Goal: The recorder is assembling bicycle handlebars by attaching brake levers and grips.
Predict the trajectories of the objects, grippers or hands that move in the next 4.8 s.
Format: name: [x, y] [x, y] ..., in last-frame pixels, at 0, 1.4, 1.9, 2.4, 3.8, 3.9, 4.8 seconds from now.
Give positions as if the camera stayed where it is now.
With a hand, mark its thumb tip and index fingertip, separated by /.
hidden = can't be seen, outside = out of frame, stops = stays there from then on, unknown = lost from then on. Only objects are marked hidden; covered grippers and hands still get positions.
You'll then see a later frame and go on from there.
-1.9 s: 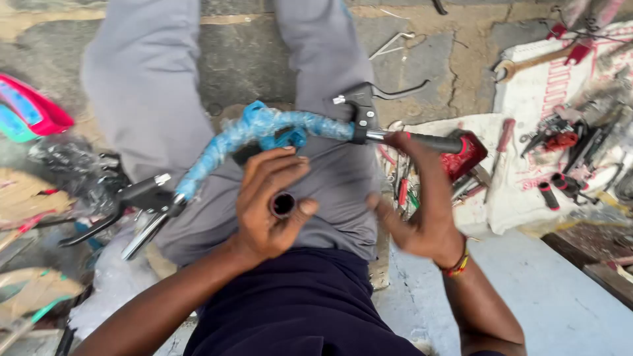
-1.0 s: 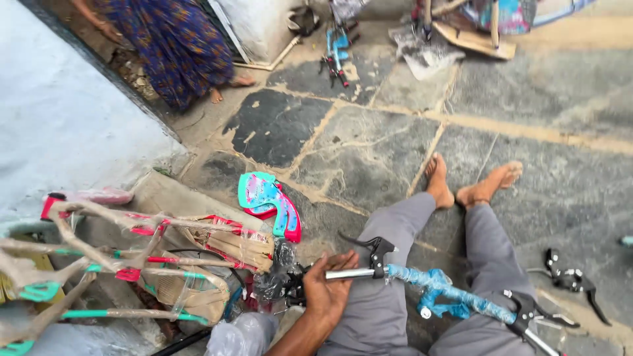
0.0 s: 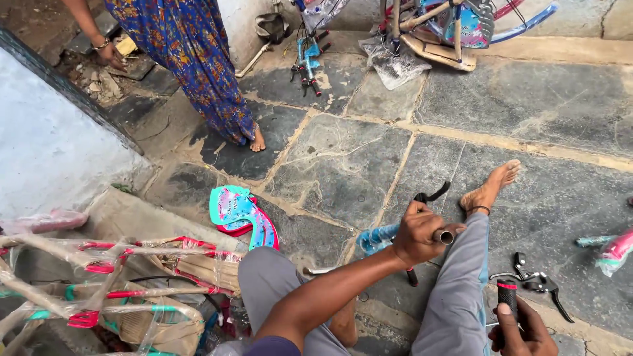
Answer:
blue plastic-wrapped handlebar with brake levers: [381, 238] [394, 269] [404, 256] [400, 248] [403, 237] [398, 238] [390, 240]
black rubber grip with red rings: [507, 300] hidden hidden [538, 290] [549, 283] [543, 289] [485, 274]
left hand: [455, 228]/[445, 234] [494, 271]/[470, 270] [495, 260]/[474, 262] [487, 256]/[470, 253] [479, 261]/[489, 234] [477, 264]/[490, 238] [460, 274]/[489, 230]

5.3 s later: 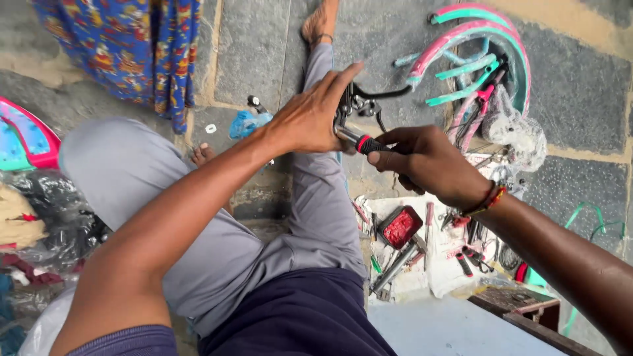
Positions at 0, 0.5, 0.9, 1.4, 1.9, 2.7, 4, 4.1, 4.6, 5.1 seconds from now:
blue plastic-wrapped handlebar with brake levers: [253, 123] [258, 135] [254, 134] [233, 111] [206, 44] [250, 189] [248, 176] [253, 169] [278, 171] [258, 167]
black rubber grip with red rings: [386, 154] [376, 170] [370, 158] [343, 116] hidden hidden hidden hidden hidden hidden
black rubber grip with red rings: hidden hidden hidden hidden [449, 128] [409, 255] [398, 199] [403, 196] [444, 202] [425, 209]
left hand: [343, 149]/[350, 74] [310, 151]/[311, 141] [310, 145]/[308, 138] [292, 107]/[282, 96] [171, 51]/[150, 29] [277, 194]/[261, 195] [240, 166]/[237, 183] [248, 166]/[245, 179] [272, 157]/[278, 176] [261, 163]/[260, 176]
right hand: [374, 166]/[376, 153] [370, 172]/[379, 166] [353, 179]/[373, 155] [390, 125]/[353, 140] [419, 122]/[446, 112] [376, 264]/[388, 262] [395, 193]/[402, 177] [396, 181]/[409, 176] [396, 199]/[415, 198] [394, 222]/[416, 193]

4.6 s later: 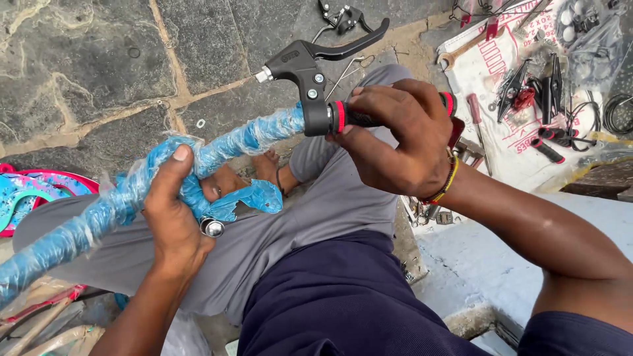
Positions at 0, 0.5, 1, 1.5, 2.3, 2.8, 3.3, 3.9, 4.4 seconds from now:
blue plastic-wrapped handlebar with brake levers: [168, 166] [164, 166] [174, 192] [161, 201] [244, 85] [249, 78] [249, 89] [250, 85] [252, 90]
black rubber grip with red rings: hidden hidden hidden hidden [153, 138] [148, 120] [165, 149] [152, 138] [166, 152]
black rubber grip with red rings: [391, 111] [387, 125] [392, 141] [375, 160] [341, 78] [353, 64] [346, 68] [353, 78] [351, 76]
left hand: [180, 148]/[205, 162] [181, 157]/[195, 167] [192, 181]/[204, 176] [175, 188]/[188, 193] [242, 111]/[237, 107] [154, 128]/[138, 117] [184, 142]/[168, 142] [188, 130]/[175, 114] [197, 134]/[193, 118]
right hand: [333, 132]/[345, 123] [354, 156]/[372, 109] [366, 142]/[357, 114] [374, 172]/[366, 154] [330, 88]/[345, 81] [340, 76]/[354, 68] [347, 70]/[348, 67] [354, 79]/[355, 77] [351, 77]/[353, 73]

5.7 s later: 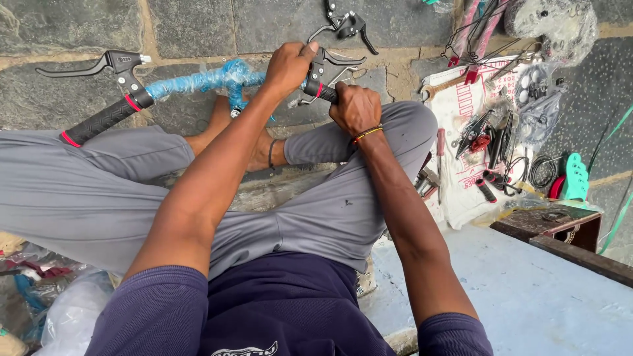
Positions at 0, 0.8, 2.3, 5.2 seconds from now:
blue plastic-wrapped handlebar with brake levers: [232, 75] [233, 89] [164, 12] hidden
black rubber grip with red rings: [99, 122] [113, 139] hidden hidden
black rubber grip with red rings: [334, 96] [335, 99] [307, 7] hidden
left hand: [316, 43]/[303, 63] [165, 123]/[150, 100] [57, 87]/[46, 84] unknown
right hand: [339, 99]/[341, 96] [338, 104]/[339, 100] [354, 208]/[370, 183] [344, 179]/[348, 170]

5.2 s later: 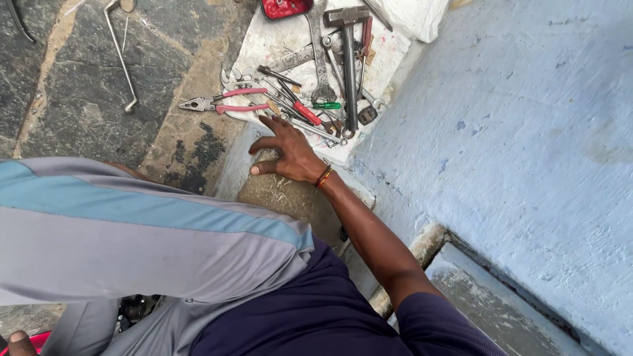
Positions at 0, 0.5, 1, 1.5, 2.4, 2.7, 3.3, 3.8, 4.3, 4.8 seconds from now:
blue plastic-wrapped handlebar with brake levers: hidden hidden outside [13, 224] [2, 249] outside outside outside outside outside
black rubber grip with red rings: hidden hidden [0, 340] [25, 348] [56, 326] [51, 330] [47, 325] [44, 326] [37, 323] [40, 317]
black rubber grip with red rings: hidden hidden outside [121, 126] [29, 180] [18, 186] [35, 210] [34, 188] [28, 173] outside
small hex key tool: [371, 99] [397, 103] [322, 93] [117, 66] [96, 102] [96, 100] [118, 128] [95, 73] outside [138, 108]
right hand: [253, 176]/[255, 155] [406, 103]/[416, 99] [334, 118]/[336, 108] [100, 94]/[107, 80] [85, 116]/[89, 112] [88, 115]/[93, 111] [147, 155]/[101, 153] [67, 76]/[103, 64] outside [109, 116]/[136, 104]

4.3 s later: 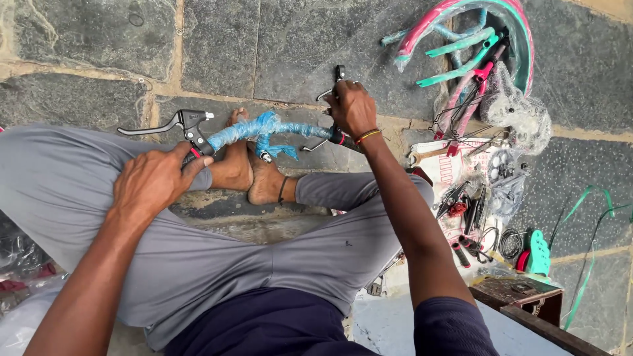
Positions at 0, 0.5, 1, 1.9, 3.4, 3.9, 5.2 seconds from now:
blue plastic-wrapped handlebar with brake levers: [265, 125] [264, 119] [262, 112] [274, 111] [273, 106] [272, 111] [272, 102]
black rubber grip with red rings: [184, 160] [185, 159] [180, 156] [184, 137] [176, 142] [204, 164] [163, 164]
black rubber grip with red rings: [351, 142] [362, 126] [352, 109] [355, 137] [368, 141] [356, 128] [357, 125]
small hex key tool: [334, 99] [343, 155] [343, 148] [344, 135] [334, 113] [295, 135] hidden
left hand: [210, 163]/[189, 155] [208, 158]/[186, 150] [204, 155]/[181, 150] [208, 142]/[187, 128] [206, 143]/[176, 135] [222, 162]/[227, 150] [178, 147]/[190, 128]
right hand: [321, 97]/[335, 92] [347, 148]/[351, 155] [353, 104]/[343, 78] [348, 147]/[349, 122] [336, 120]/[345, 117] [298, 138]/[299, 134] [208, 134]/[215, 131]

